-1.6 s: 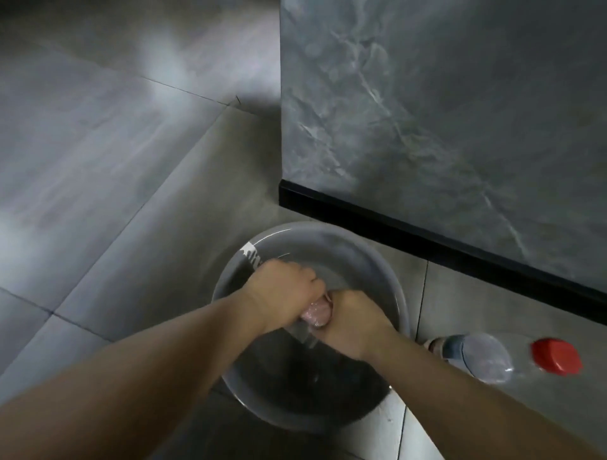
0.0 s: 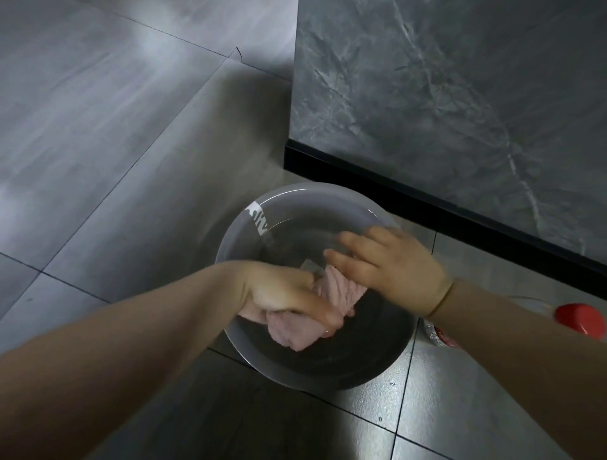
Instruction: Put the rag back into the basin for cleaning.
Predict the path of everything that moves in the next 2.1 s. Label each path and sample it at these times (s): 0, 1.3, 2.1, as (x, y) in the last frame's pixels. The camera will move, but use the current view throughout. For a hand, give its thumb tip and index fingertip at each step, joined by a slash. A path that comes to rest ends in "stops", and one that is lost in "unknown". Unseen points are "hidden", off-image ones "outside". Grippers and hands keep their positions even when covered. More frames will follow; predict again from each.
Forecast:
pink rag with white trim: (316, 309) (294, 230) (236, 217)
left hand: (351, 339)/(346, 329) (278, 180)/(300, 187) (250, 216)/(198, 185)
right hand: (347, 249)/(323, 247) (288, 220)/(289, 206) (256, 215)/(249, 184)

